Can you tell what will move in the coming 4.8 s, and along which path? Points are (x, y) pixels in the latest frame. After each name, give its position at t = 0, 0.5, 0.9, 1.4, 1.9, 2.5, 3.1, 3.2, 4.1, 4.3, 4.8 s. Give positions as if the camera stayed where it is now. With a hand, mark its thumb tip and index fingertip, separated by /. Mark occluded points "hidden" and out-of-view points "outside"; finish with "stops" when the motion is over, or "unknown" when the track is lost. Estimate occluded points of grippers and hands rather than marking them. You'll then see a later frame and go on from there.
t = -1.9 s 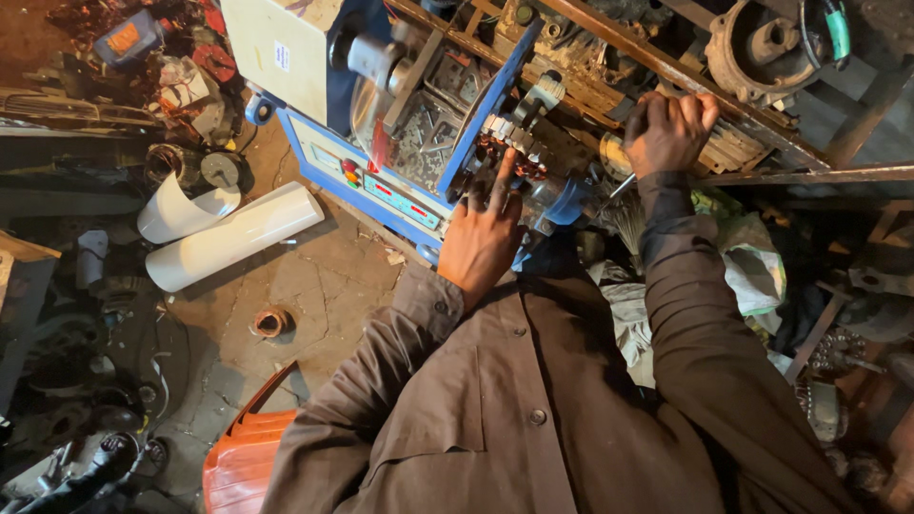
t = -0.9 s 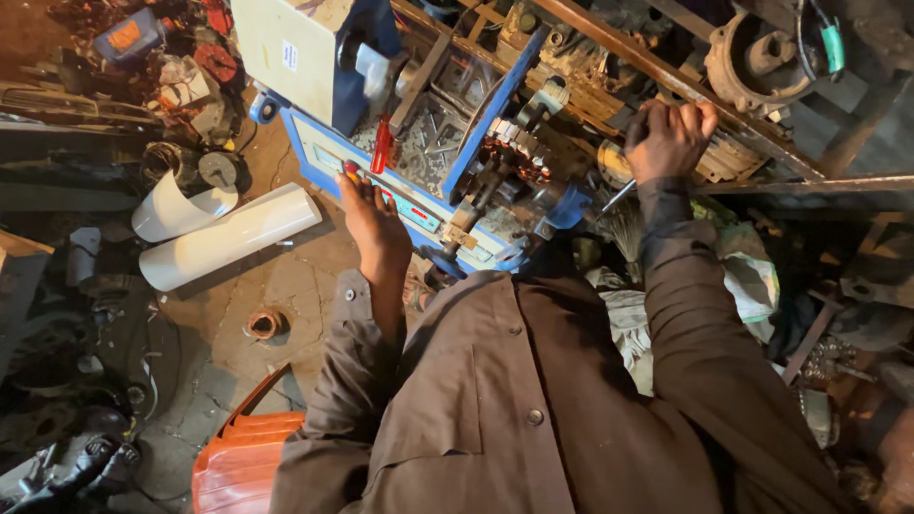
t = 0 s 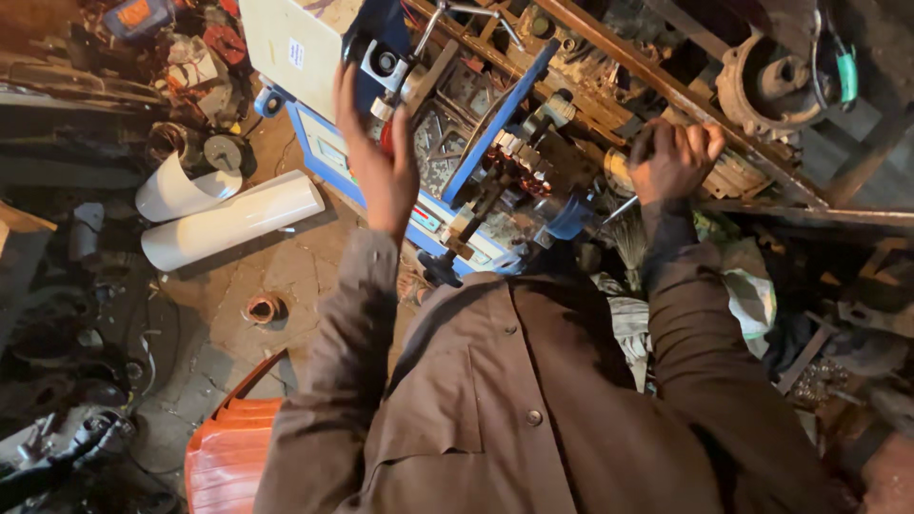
metal lever with red handle: (677, 161) (677, 165) (680, 157) (686, 159) (675, 229) (663, 250) (663, 250) (663, 250) (663, 250) (689, 224) (691, 169)
bent metal winding arm: (388, 64) (407, 45) (391, 86) (387, 102) (384, 95) (383, 104) (382, 102) (382, 102) (385, 93) stops
left hand: (400, 113)/(350, 77) outside (438, 191)/(453, 165) (471, 201)/(463, 160) (464, 199)/(463, 162) (466, 196)/(462, 170) (466, 195)/(461, 167) (467, 193)/(460, 169) (450, 196)/(457, 169) (460, 195)/(461, 168) (470, 198)/(465, 169)
right hand: (656, 126)/(657, 129) (652, 129)/(655, 132) (662, 124)/(659, 127) (678, 113)/(680, 121) (701, 179)/(680, 196) (520, 180)/(532, 144) (514, 165)/(510, 136) (513, 165)/(508, 135) (583, 232)/(592, 208) (635, 226)/(631, 211) (640, 160)/(646, 146)

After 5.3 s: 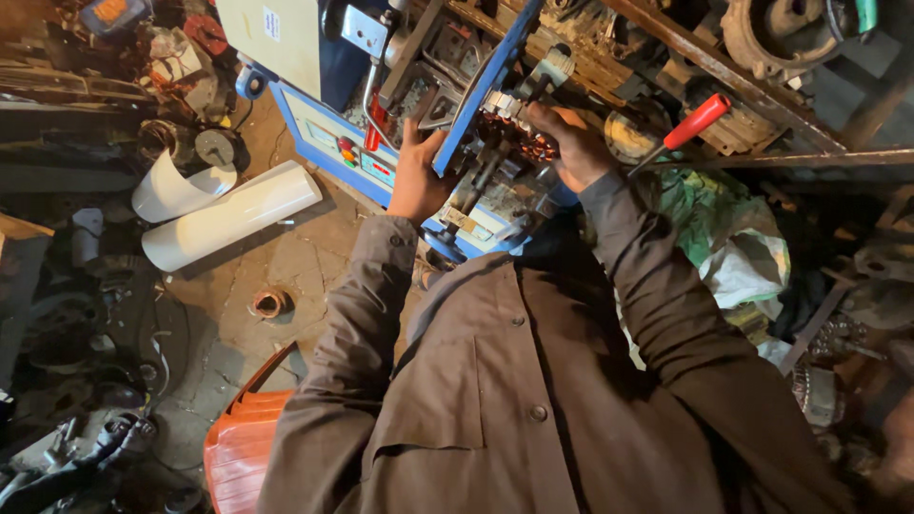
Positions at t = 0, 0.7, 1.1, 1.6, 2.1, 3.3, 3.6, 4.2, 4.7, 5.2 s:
left hand: (464, 167)/(458, 134) (460, 172)/(459, 135) (453, 183)/(458, 139) (397, 163)/(380, 139) (290, 143)/(323, 131) (390, 177)/(362, 156) (401, 185)/(365, 153) (391, 180)/(357, 146) (465, 233)/(429, 197) (482, 222)/(439, 177)
right hand: (547, 114)/(537, 111) (559, 120)/(561, 107) (629, 104)/(649, 112) (637, 88)/(653, 103) (641, 89)/(654, 101) (642, 102)/(652, 105) (645, 109)/(655, 112) (657, 102)/(659, 109) (656, 87)/(658, 93) (659, 87)/(660, 91)

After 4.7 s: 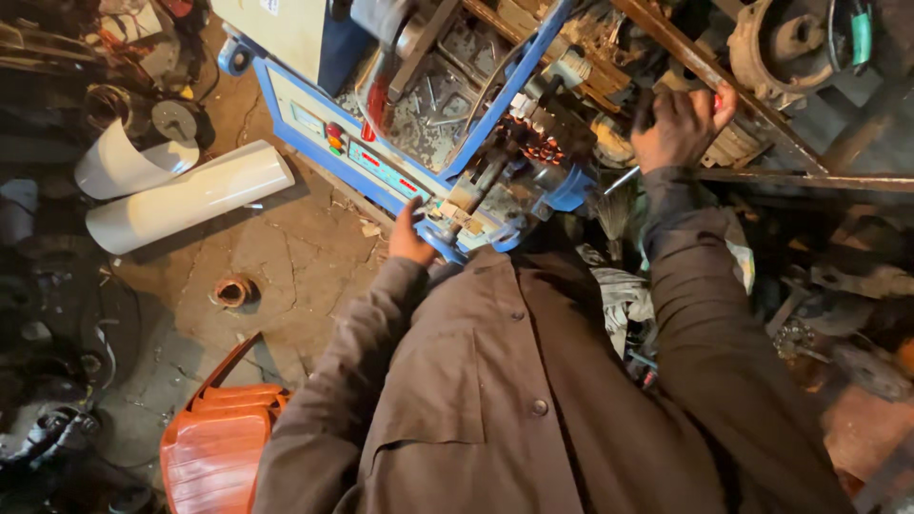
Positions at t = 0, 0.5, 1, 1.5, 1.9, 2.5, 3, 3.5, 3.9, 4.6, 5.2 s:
metal lever with red handle: (688, 126) (690, 125) (692, 127) (689, 131) (691, 129) (707, 127) (698, 130) (697, 132) (690, 131) (694, 127) (701, 122)
left hand: (455, 228)/(419, 189) (476, 219)/(435, 170) (472, 216)/(435, 168) (468, 222)/(436, 171) (464, 224)/(437, 173) (468, 226)/(438, 174) (468, 221)/(436, 174) (468, 212)/(436, 174) (469, 213)/(437, 173) (469, 215)/(434, 171) (471, 207)/(437, 169)
right hand: (659, 97)/(660, 103) (660, 97)/(661, 101) (663, 95)/(663, 101) (660, 97)/(661, 110) (660, 92)/(662, 111) (700, 58)/(695, 79) (691, 68)/(689, 85) (678, 80)/(682, 103) stops

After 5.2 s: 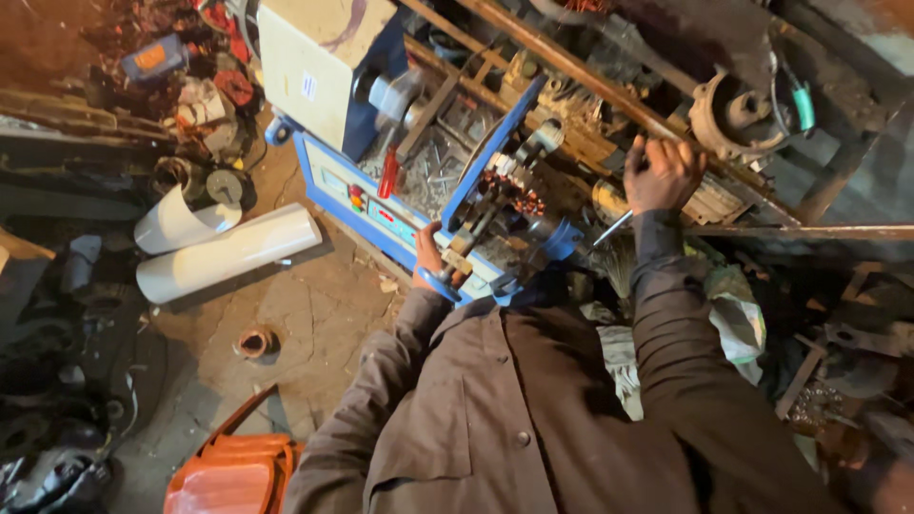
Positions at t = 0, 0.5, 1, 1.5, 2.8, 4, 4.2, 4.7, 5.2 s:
metal lever with red handle: (665, 178) (670, 182) (681, 166) (675, 175) (667, 193) (668, 192) (667, 190) (668, 191) (666, 198)
left hand: (467, 256)/(435, 222) (465, 260)/(436, 224) (474, 249)/(445, 218) (471, 249)/(443, 218) (463, 268)/(435, 232) (466, 267)/(436, 232) (466, 269)/(436, 233) (466, 270)/(436, 232) (467, 278)/(440, 239)
right hand: (641, 138)/(647, 157) (648, 137)/(654, 152) (656, 124)/(664, 144) (653, 130)/(660, 151) (644, 148)/(651, 160) (646, 148)/(652, 166) (645, 147)/(650, 166) (645, 146)/(651, 166) (643, 160)/(641, 157)

